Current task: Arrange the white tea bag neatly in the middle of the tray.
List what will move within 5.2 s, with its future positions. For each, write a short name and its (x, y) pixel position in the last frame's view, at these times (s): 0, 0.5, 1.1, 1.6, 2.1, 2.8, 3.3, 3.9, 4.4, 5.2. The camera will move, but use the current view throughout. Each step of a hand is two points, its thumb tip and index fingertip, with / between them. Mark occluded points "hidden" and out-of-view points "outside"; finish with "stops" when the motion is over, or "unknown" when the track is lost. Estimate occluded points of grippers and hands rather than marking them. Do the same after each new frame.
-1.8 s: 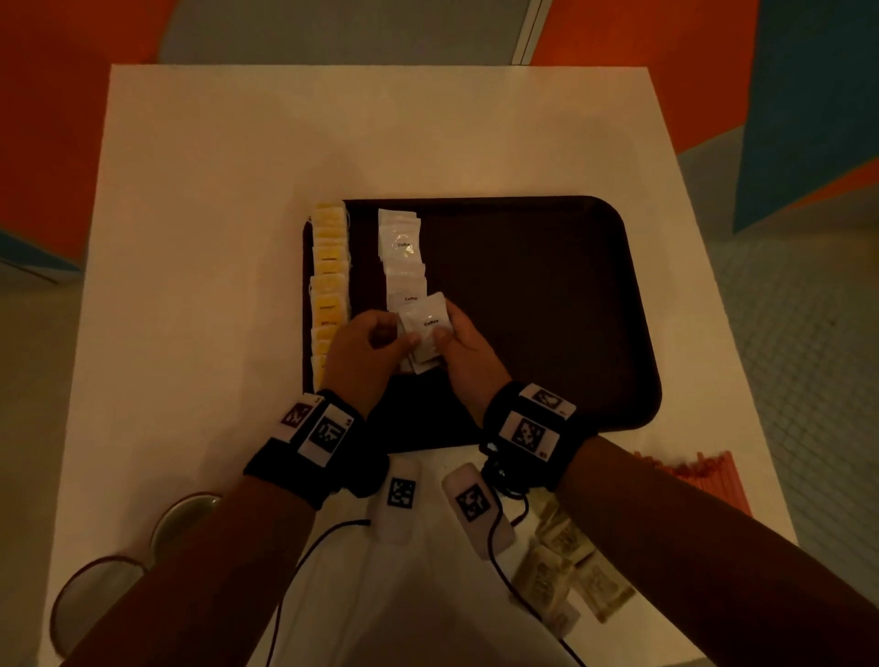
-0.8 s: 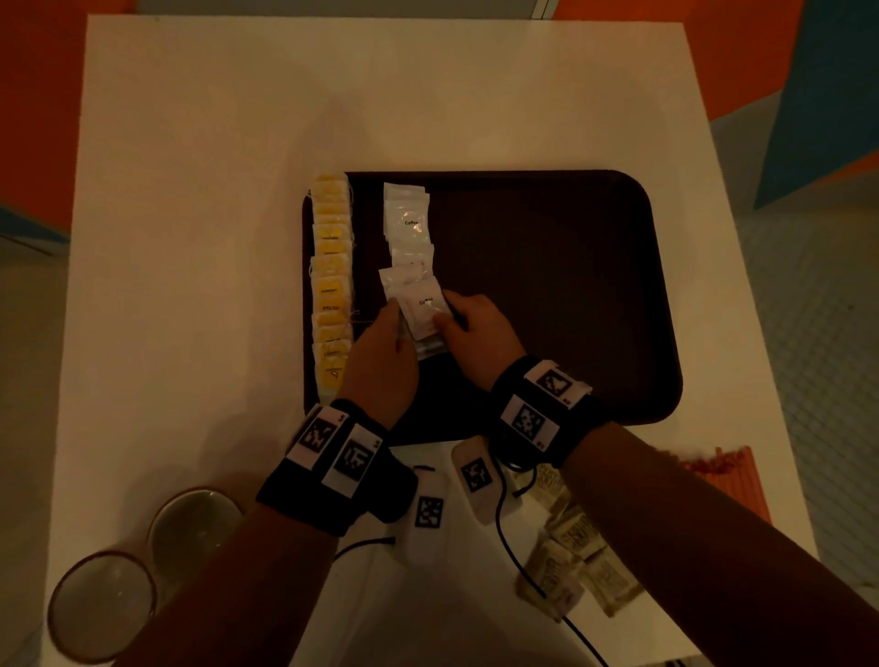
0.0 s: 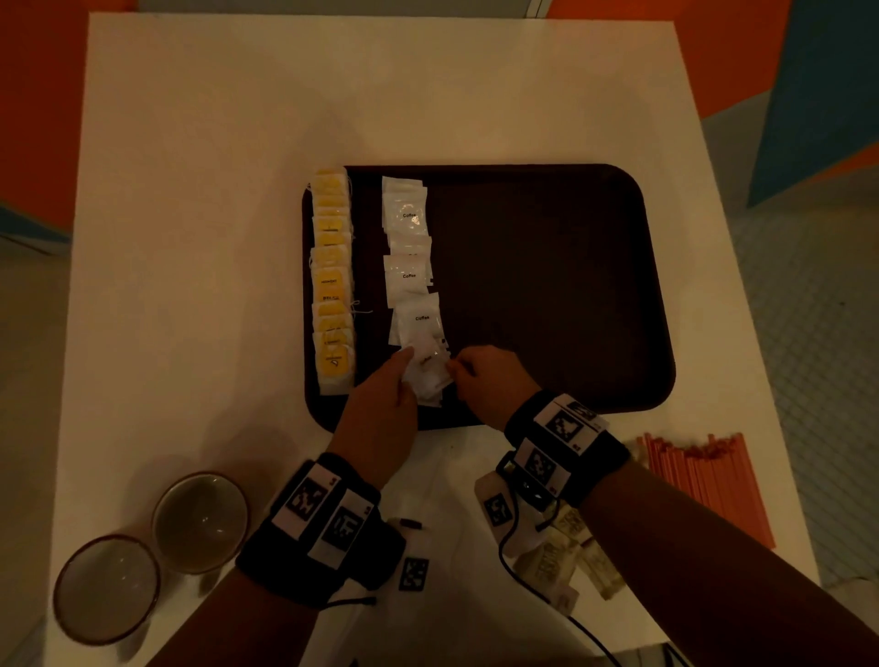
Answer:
left hand: (404, 378)/(408, 338) (394, 378)/(404, 339) (391, 383)/(386, 349) (402, 371)/(399, 366) (397, 377)/(401, 372) (403, 368)/(407, 339) (401, 349)/(407, 310) (398, 335)/(395, 288) (402, 320)/(397, 262) (396, 278)/(380, 226)
right hand: (451, 357)/(457, 381) (441, 370)/(444, 339) (432, 395)/(436, 371) (448, 356)/(451, 346) (446, 329)/(440, 322) (447, 381)/(437, 354) (440, 352)/(430, 316) (432, 334)/(424, 295) (435, 323)/(430, 284) (449, 287)/(438, 244)

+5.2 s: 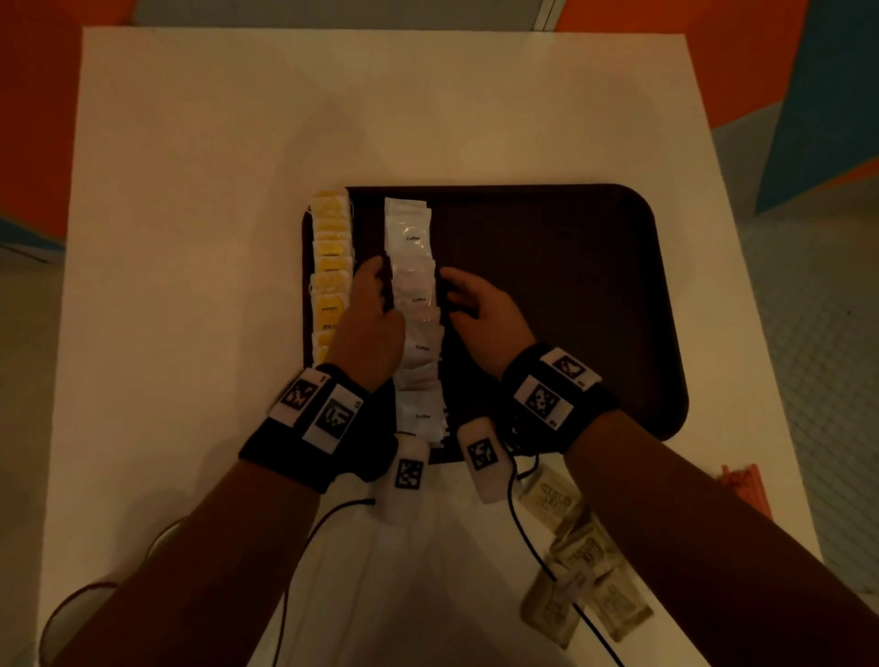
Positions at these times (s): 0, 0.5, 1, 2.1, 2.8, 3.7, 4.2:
left hand: (399, 306)/(383, 251) (399, 281)/(390, 228) (393, 259)/(385, 206) (409, 366)/(385, 313) (399, 415)/(387, 353) (397, 426)/(387, 366) (408, 428)/(391, 361)
right hand: (454, 315)/(442, 269) (442, 292)/(434, 244) (432, 268)/(430, 224) (464, 367)/(446, 330) (462, 401)/(446, 371) (468, 422)/(454, 383) (464, 425)/(449, 380)

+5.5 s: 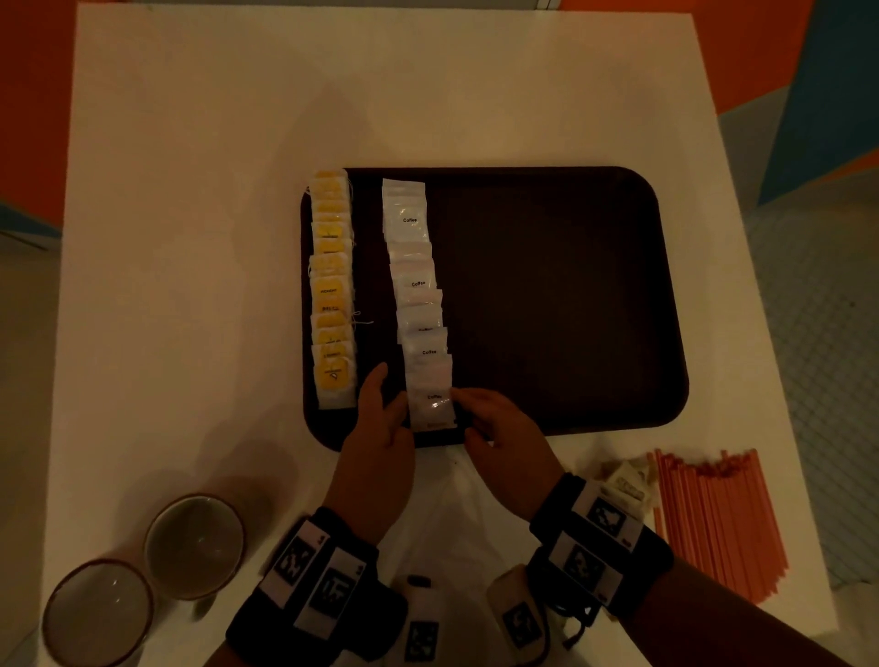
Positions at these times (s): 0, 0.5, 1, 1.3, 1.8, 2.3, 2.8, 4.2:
left hand: (406, 420)/(387, 359) (399, 403)/(389, 349) (399, 356)/(388, 310) (390, 350)/(382, 299) (387, 346)/(375, 294) (392, 333)/(377, 283) (388, 320)/(375, 269) (386, 405)/(382, 352)
right hand: (467, 424)/(450, 382) (468, 408)/(447, 367) (459, 385)/(445, 347) (464, 373)/(448, 330) (462, 355)/(451, 304) (459, 340)/(440, 293) (457, 321)/(447, 273) (476, 403)/(458, 369)

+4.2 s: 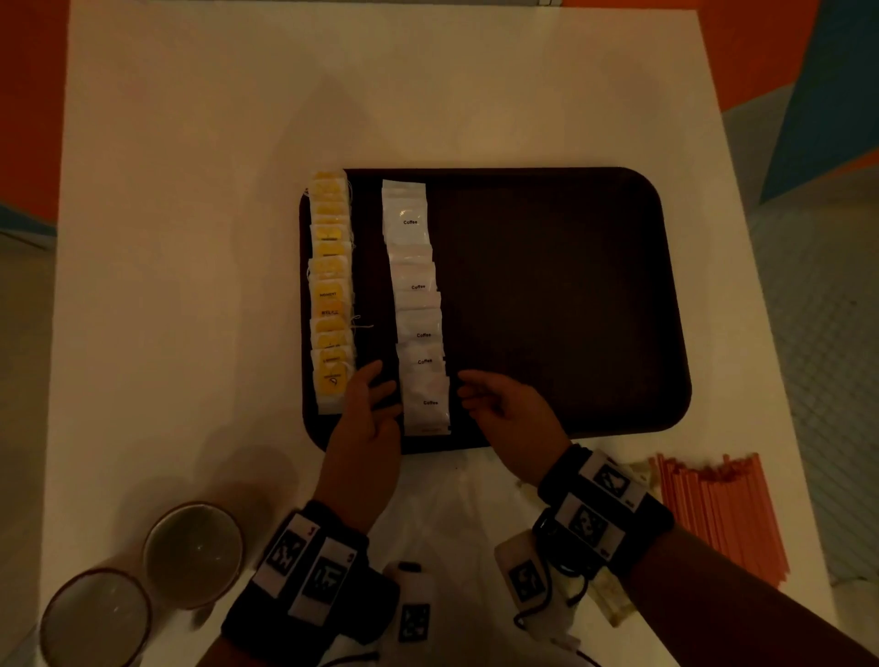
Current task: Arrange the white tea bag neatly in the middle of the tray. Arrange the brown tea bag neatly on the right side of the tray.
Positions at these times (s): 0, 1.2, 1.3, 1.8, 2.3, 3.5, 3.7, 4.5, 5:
stack of brown tea bags: hidden hidden hidden (523, 552) (494, 523) (485, 488) (482, 493) (522, 555) (498, 540)
bunch of brown tea bags: hidden (598, 537) (598, 539) (623, 536) (627, 531) (592, 527) (609, 527) (568, 568) (631, 578)
brown tea bag: hidden hidden hidden hidden hidden (540, 593) (527, 639) stops
left hand: (386, 410)/(382, 357) (553, 566)/(528, 535) (558, 568)/(529, 532) (528, 544)/(503, 560) (481, 506)/(520, 475) (457, 480)/(474, 479) (452, 479)/(469, 485) (497, 496)/(559, 507) (477, 480)/(521, 505)
right hand: (477, 408)/(459, 373) (578, 533)/(575, 460) (575, 534)/(568, 465) (583, 511)/(577, 475) (597, 480)/(591, 447) (584, 474)/(563, 460) (591, 470)/(580, 462) (536, 501)/(499, 482) (588, 480)/(583, 466)

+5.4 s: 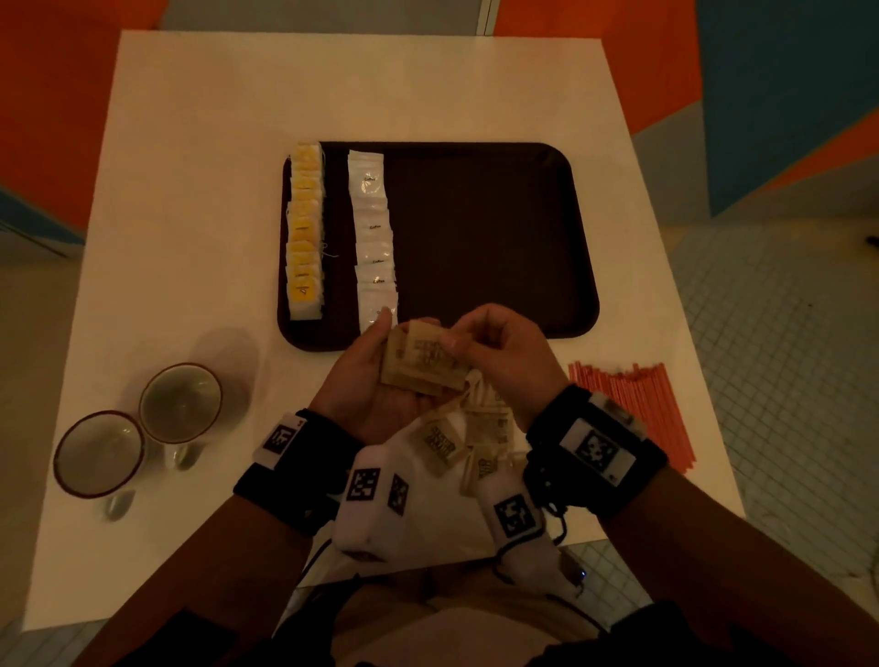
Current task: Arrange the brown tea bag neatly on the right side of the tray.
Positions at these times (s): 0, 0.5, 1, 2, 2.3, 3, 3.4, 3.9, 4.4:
stack of brown tea bags: (409, 363) (359, 398) (414, 376) (388, 393) (398, 390) (400, 411) (411, 304) (441, 179) (437, 167)
brown tea bag: (438, 444) (438, 444) (421, 436) (422, 390) hidden hidden hidden hidden hidden
left hand: (386, 309)/(444, 327) (365, 353)/(383, 352) (428, 386)/(411, 348) (364, 333)/(424, 358) (377, 325)/(438, 344) (425, 366)/(428, 360) (429, 267)/(442, 250) (430, 187)/(417, 176) (425, 159)/(415, 159)
right hand: (444, 337)/(453, 335) (461, 367)/(455, 361) (433, 439)/(434, 422) (438, 386)/(443, 371) (418, 378)/(396, 347) (378, 433)/(375, 365) (419, 308)/(404, 279) (458, 173)/(441, 179) (445, 157)/(446, 164)

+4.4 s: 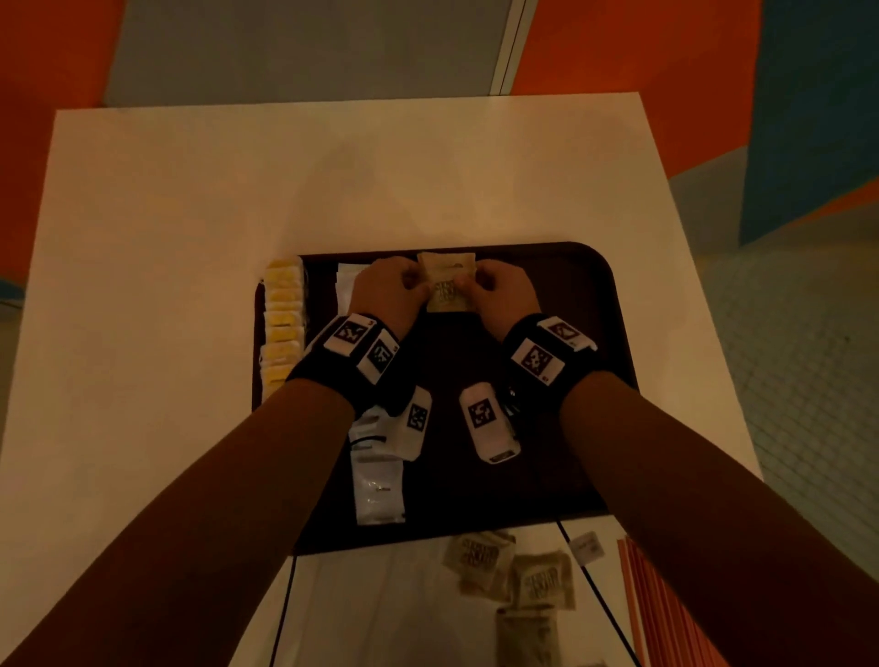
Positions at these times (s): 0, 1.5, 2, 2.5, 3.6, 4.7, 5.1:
stack of brown tea bags: (446, 282) (448, 310) (448, 325) (447, 325) (446, 329) (446, 331) (447, 321)
left hand: (432, 276)/(419, 268) (426, 307)/(428, 278) (417, 325)/(422, 296) (416, 319)/(425, 294) (412, 333)/(416, 306) (410, 349)/(410, 318) (405, 347)/(411, 324)
right hand: (457, 273)/(458, 276) (468, 315)/(467, 278) (461, 335)/(464, 301) (459, 328)/(462, 298) (474, 333)/(470, 321) (460, 367)/(475, 362) (471, 344)/(487, 346)

